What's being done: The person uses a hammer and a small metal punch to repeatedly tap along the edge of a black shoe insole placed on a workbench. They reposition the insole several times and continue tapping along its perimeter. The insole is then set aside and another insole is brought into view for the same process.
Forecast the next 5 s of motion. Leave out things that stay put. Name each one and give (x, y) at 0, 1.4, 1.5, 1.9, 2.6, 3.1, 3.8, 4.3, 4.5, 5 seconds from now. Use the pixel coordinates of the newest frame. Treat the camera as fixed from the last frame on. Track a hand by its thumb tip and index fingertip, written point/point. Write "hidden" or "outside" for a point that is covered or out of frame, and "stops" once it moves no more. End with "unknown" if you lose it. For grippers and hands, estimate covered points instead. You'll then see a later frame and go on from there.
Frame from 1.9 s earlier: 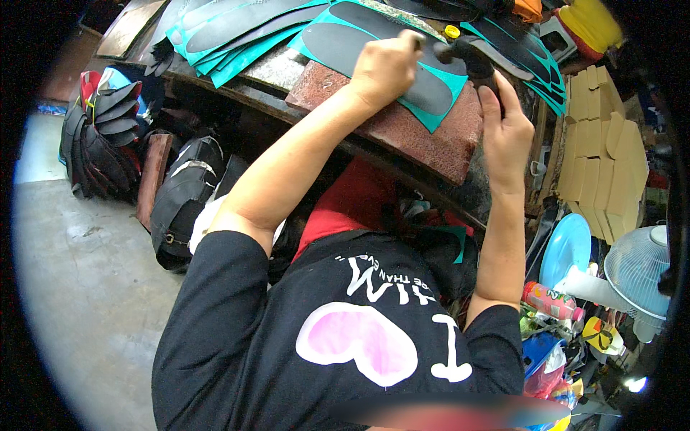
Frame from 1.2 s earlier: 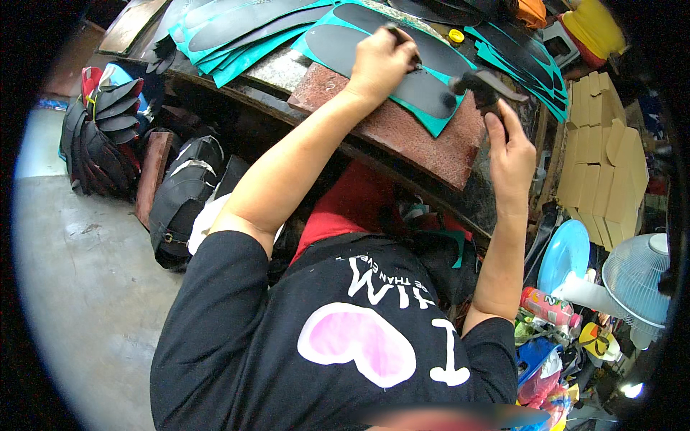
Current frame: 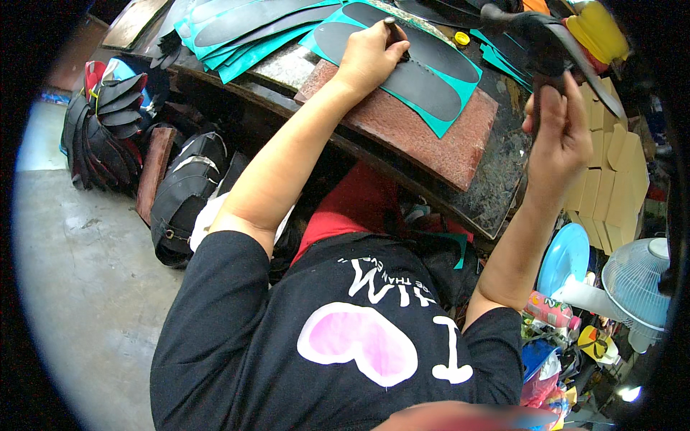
claw hammer with dark handle: (548, 65) (493, 83) (496, 95) (491, 89) (521, 67) (497, 71) (485, 92) (535, 62) (488, 74) (480, 66)
small metal punch: (396, 37) (436, 59) (405, 45) (385, 36) (392, 36) (391, 35) (379, 30) (415, 42) (392, 36) (428, 49)
left hand: (407, 43)/(400, 38) (433, 65)/(425, 55) (416, 40)/(409, 37) (396, 40)/(388, 38) (401, 37)/(396, 35) (406, 38)/(402, 36) (392, 30)/(389, 31) (417, 53)/(411, 47) (407, 39)/(402, 36) (426, 56)/(418, 46)
right hand: (536, 91)/(542, 70) (496, 103)/(506, 85) (494, 111)/(501, 99) (493, 104)/(500, 92) (520, 90)/(528, 71) (498, 92)/(506, 80) (488, 106)/(496, 96) (524, 88)/(527, 67) (489, 90)/(500, 77) (494, 83)/(504, 66)

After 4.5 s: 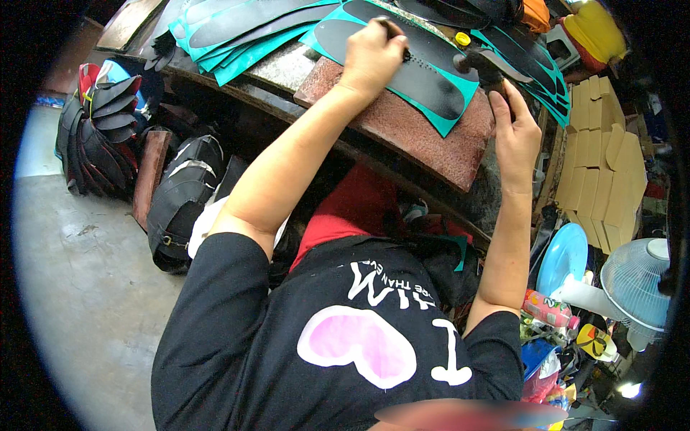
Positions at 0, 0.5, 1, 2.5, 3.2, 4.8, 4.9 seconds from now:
claw hammer with dark handle: (492, 78) (485, 70) (529, 66) (525, 158) stops
small metal punch: (394, 37) (429, 50) (393, 36) (236, 19) (377, 32) (375, 25) (375, 25)
left hand: (408, 40)/(403, 37) (427, 57)/(420, 47) (406, 43)/(397, 39) (254, 15)/(249, 19) (386, 30)/(383, 28) (382, 24)/(379, 22) (383, 24)/(380, 21)
right hand: (492, 93)/(502, 80) (499, 87)/(508, 69) (530, 91)/(530, 76) (451, 155)/(455, 126) (516, 84)/(529, 63) (548, 120)/(545, 125) (541, 126)/(535, 131)

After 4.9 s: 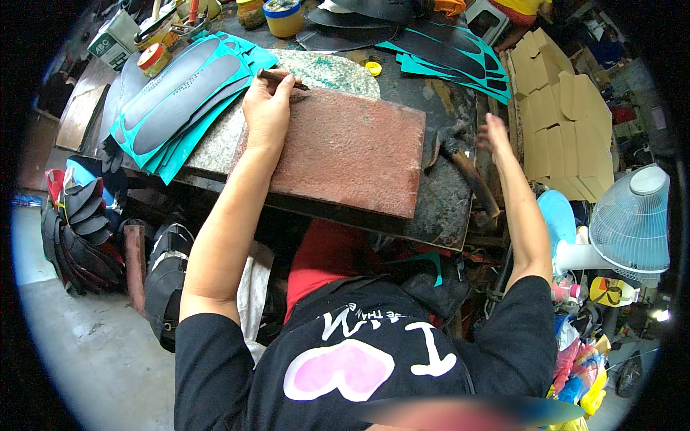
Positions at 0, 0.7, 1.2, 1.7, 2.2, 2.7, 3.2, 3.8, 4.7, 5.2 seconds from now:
small metal punch: (284, 80) (282, 80) (283, 80) (286, 81) (287, 80) (286, 80) (198, 103) (244, 130) (378, 49) (268, 66)
teal sheet with black insoles: (451, 52) (451, 52) (451, 52) (451, 52) (439, 51) (435, 32) (320, 95) (327, 153) (336, 150) (334, 152)
left hand: (290, 76)/(287, 74) (288, 76)/(286, 76) (290, 77)/(287, 76) (293, 78)/(290, 76) (295, 78)/(291, 77) (293, 77)/(290, 75) (199, 90)/(200, 90) (250, 127)/(249, 122) (384, 53)/(379, 48) (278, 60)/(276, 59)
right hand: (485, 109)/(482, 116) (489, 79)/(475, 57) (488, 102)/(475, 74) (370, 19)/(387, 8) (436, 77)/(435, 45) (492, 30)/(478, 21) (432, 142)/(406, 125) (392, 216)/(391, 183) (390, 217)/(387, 183) (407, 205)/(412, 166)

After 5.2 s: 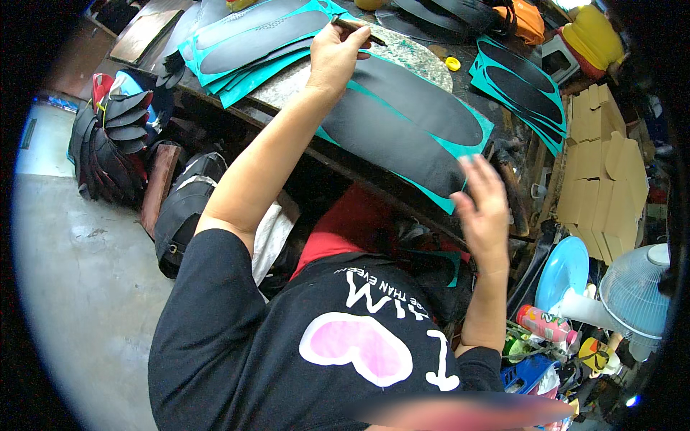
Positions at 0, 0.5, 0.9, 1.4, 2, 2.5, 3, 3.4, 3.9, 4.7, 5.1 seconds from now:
claw hammer with dark handle: (509, 181) (524, 146) (490, 58) (497, 71) (510, 78) (512, 85) (507, 91) (486, 100) (489, 118) (494, 120) (497, 122)
small metal punch: (359, 31) (369, 48) (403, 49) (385, 46) (392, 50) (395, 51) (400, 53) (412, 54) (382, 43) (425, 72) (415, 63)
left hand: (369, 28)/(367, 27) (379, 45)/(376, 46) (402, 56)/(396, 49) (393, 50)/(386, 50) (400, 52)/(394, 49) (403, 53)/(399, 55) (409, 52)/(405, 53) (418, 57)/(413, 54) (389, 44)/(383, 43) (432, 72)/(434, 73) (423, 66)/(424, 64)
right hand: (450, 195)/(465, 161) (518, 164)/(524, 152) (485, 83)/(506, 48) (494, 101)/(509, 70) (504, 105)/(523, 76) (512, 112)/(527, 86) (507, 113)/(520, 89) (487, 116)/(496, 91) (491, 134)/(501, 114) (496, 137)/(506, 118) (500, 141)/(509, 121)

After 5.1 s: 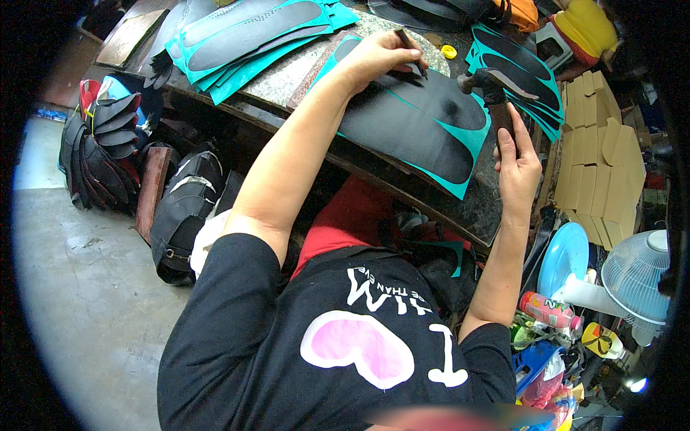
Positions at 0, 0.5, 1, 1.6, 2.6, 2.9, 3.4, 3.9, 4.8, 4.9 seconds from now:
claw hammer with dark handle: (498, 110) (501, 117) (501, 120) (499, 120) (501, 123) (498, 121) (543, 86) (497, 111) (475, 72) (494, 64)
small metal punch: (412, 52) (370, 32) (391, 34) (398, 34) (396, 39) (408, 46) (432, 51) (373, 21) (369, 37) (374, 36)
left hand: (420, 54)/(421, 52) (378, 27)/(375, 28) (401, 38)/(394, 34) (405, 35)/(399, 31) (407, 40)/(400, 36) (419, 49)/(416, 47) (434, 61)/(430, 52) (380, 22)/(380, 23) (378, 30)/(377, 31) (383, 35)/(378, 34)
right hand: (501, 129)/(509, 108) (504, 136)/(513, 115) (502, 138)/(512, 117) (502, 138)/(512, 117) (501, 142)/(512, 121) (499, 140)/(508, 118) (532, 112)/(551, 84) (499, 128)/(506, 108) (479, 90)/(487, 66) (499, 91)/(507, 65)

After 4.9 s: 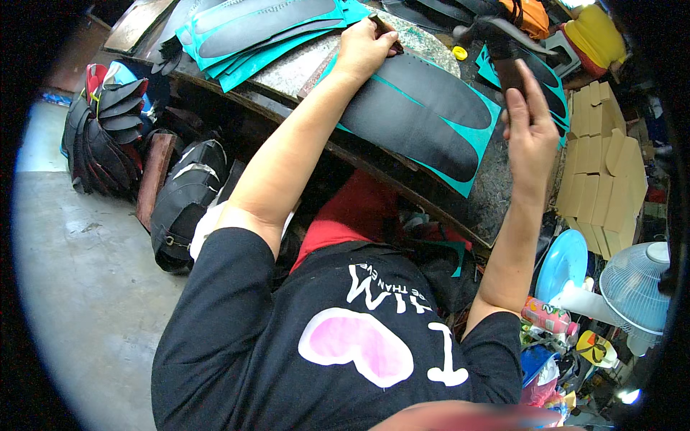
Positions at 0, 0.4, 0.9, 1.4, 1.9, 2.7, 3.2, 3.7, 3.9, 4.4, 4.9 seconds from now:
claw hammer with dark handle: (506, 67) (481, 71) (482, 77) (488, 80) (484, 77) (544, 59) (536, 61) (476, 69) (500, 78) (498, 80) (489, 78)
small metal punch: (386, 33) (392, 35) (408, 38) (430, 45) (429, 47) (386, 33) (381, 30) (423, 42) (391, 35) (398, 35) (407, 37)
left hand: (395, 32)/(391, 31) (403, 34)/(398, 33) (412, 40)/(404, 36) (431, 56)/(426, 47) (434, 59)/(427, 45) (398, 37)/(390, 33) (390, 28)/(390, 27) (418, 50)/(417, 45) (400, 33)/(399, 34) (407, 36)/(404, 38) (415, 38)/(409, 34)
right hand: (509, 94)/(518, 69) (485, 88)/(493, 66) (485, 94)/(495, 74) (491, 101)/(501, 77) (486, 95)/(494, 72) (534, 90)/(548, 57) (536, 91)/(546, 63) (479, 87)/(490, 62) (503, 97)/(509, 77) (501, 98)/(508, 80) (491, 96)/(497, 78)

